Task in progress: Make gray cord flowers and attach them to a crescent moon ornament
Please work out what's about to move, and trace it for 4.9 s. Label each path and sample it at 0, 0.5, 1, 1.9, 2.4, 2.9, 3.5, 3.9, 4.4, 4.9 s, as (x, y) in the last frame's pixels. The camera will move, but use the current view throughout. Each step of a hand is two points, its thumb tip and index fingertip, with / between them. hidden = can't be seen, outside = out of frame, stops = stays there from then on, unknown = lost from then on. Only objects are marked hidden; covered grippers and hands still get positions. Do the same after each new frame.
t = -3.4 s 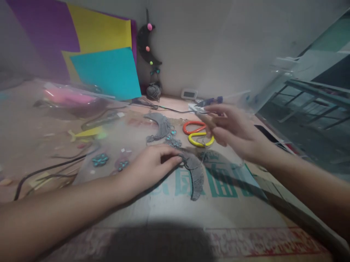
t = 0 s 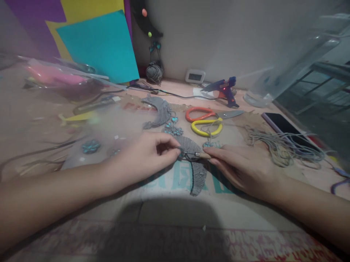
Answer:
wooden-handled craft tool: (203, 155) (203, 155) (203, 155) (205, 153) (232, 159) (216, 139) (205, 157) (213, 150) (211, 128) hidden
gray and teal heart charm on a cord: hidden hidden hidden hidden (182, 145) (187, 144) (181, 165) (185, 158) (188, 154) (181, 132)
left hand: (179, 152)/(179, 158) (180, 150)/(179, 157) (181, 149)/(178, 155) (182, 148)/(178, 154) (182, 145)/(180, 151) (190, 148)/(177, 146) (189, 149)/(181, 139) (182, 134)/(179, 138) (185, 149)/(178, 156) (178, 122)/(164, 135)
right hand: (213, 162)/(206, 153) (215, 165)/(208, 152) (214, 163)/(207, 152) (216, 162)/(209, 152) (233, 162)/(226, 157) (197, 148)/(193, 151) (188, 164)/(201, 174) (193, 159)/(194, 165) (215, 130)/(207, 135) (228, 117)/(228, 106)

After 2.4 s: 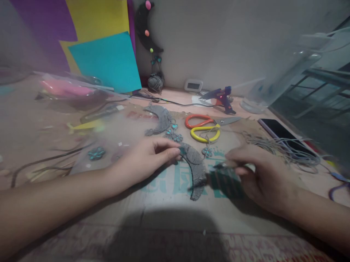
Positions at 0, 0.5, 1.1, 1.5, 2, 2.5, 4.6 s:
wooden-handled craft tool: (229, 164) (213, 146) (204, 163) (210, 156) (208, 135) hidden hidden
gray and teal heart charm on a cord: (182, 151) (186, 151) (181, 170) (185, 164) (187, 159) (180, 140) (166, 183)
left hand: (182, 151)/(180, 157) (189, 154)/(177, 152) (188, 155)/(181, 145) (182, 141)/(180, 145) (185, 155)/(179, 162) (177, 132)/(165, 142) (172, 145)/(168, 145)
right hand: (229, 167)/(223, 162) (195, 154)/(193, 157) (188, 169)/(200, 179) (192, 164)/(194, 170) (211, 137)/(205, 142) (225, 123)/(225, 113) (232, 129)/(231, 130)

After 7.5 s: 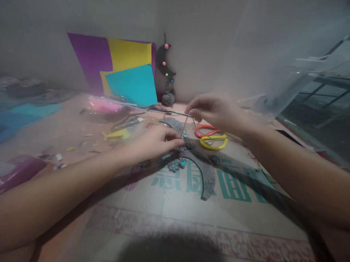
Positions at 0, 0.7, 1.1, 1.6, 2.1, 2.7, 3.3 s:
gray and teal heart charm on a cord: (182, 164) (181, 159) (177, 155) (179, 153) (181, 154) (179, 156) (178, 156)
left hand: (185, 141)/(176, 150) (185, 148)/(180, 154) (176, 141)/(171, 145) (172, 151)/(175, 152) (181, 153)/(176, 149) (173, 132)/(171, 135) (178, 125)/(177, 131)
right hand: (186, 113)/(185, 116) (183, 111)/(180, 114) (179, 113)/(177, 115) (177, 113)/(176, 115) (175, 115)/(174, 117) (174, 121)/(173, 122) (186, 110)/(181, 105)

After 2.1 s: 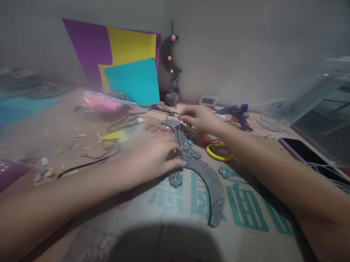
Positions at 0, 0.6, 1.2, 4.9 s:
gray and teal heart charm on a cord: (184, 163) (181, 165) (181, 166) (167, 142)
scissors with red and yellow handles: (218, 147) (218, 147) (218, 147) (274, 207)
left hand: (185, 164)/(179, 157) (176, 138)/(174, 140) (183, 130)/(181, 136) (179, 105)/(180, 97)
right hand: (180, 118)/(178, 120) (177, 124)/(176, 125) (192, 113)/(187, 107) (303, 173)/(257, 226)

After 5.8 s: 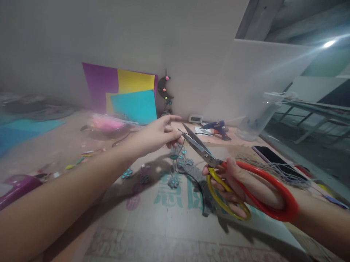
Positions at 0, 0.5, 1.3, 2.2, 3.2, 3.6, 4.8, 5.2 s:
gray and teal heart charm on a cord: (174, 156) (173, 162) (172, 161) (171, 154) (204, 166) (207, 168) (208, 172) (206, 173)
scissors with red and yellow handles: (225, 175) (225, 176) (224, 178) hidden (224, 150) stops
left hand: (182, 133)/(181, 121) (184, 136)/(182, 122) (184, 136)/(183, 122) (184, 127)/(182, 132) (194, 138)/(194, 136) (206, 171)/(200, 173) (202, 175)/(207, 170) (203, 177)/(205, 160)
right hand: (225, 157)/(207, 177) (223, 161)/(206, 181) (223, 164)/(205, 180) unknown

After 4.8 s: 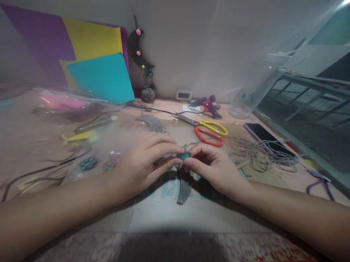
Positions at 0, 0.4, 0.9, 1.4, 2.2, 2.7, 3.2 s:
gray and teal heart charm on a cord: (185, 156) (184, 157) (186, 157) (185, 156) (184, 159) (189, 148) (185, 153)
left hand: (177, 160)/(182, 154) (178, 163)/(181, 143) (174, 150)/(180, 145) (166, 146)/(172, 144) (172, 153)/(183, 147) (179, 153)/(174, 154) (179, 152)/(178, 162)
right hand: (182, 161)/(188, 163) (182, 161)/(188, 164) (184, 161)/(188, 163) (184, 161)/(188, 163) (184, 162)/(189, 166) (185, 152)/(191, 152) (179, 160)/(185, 159)

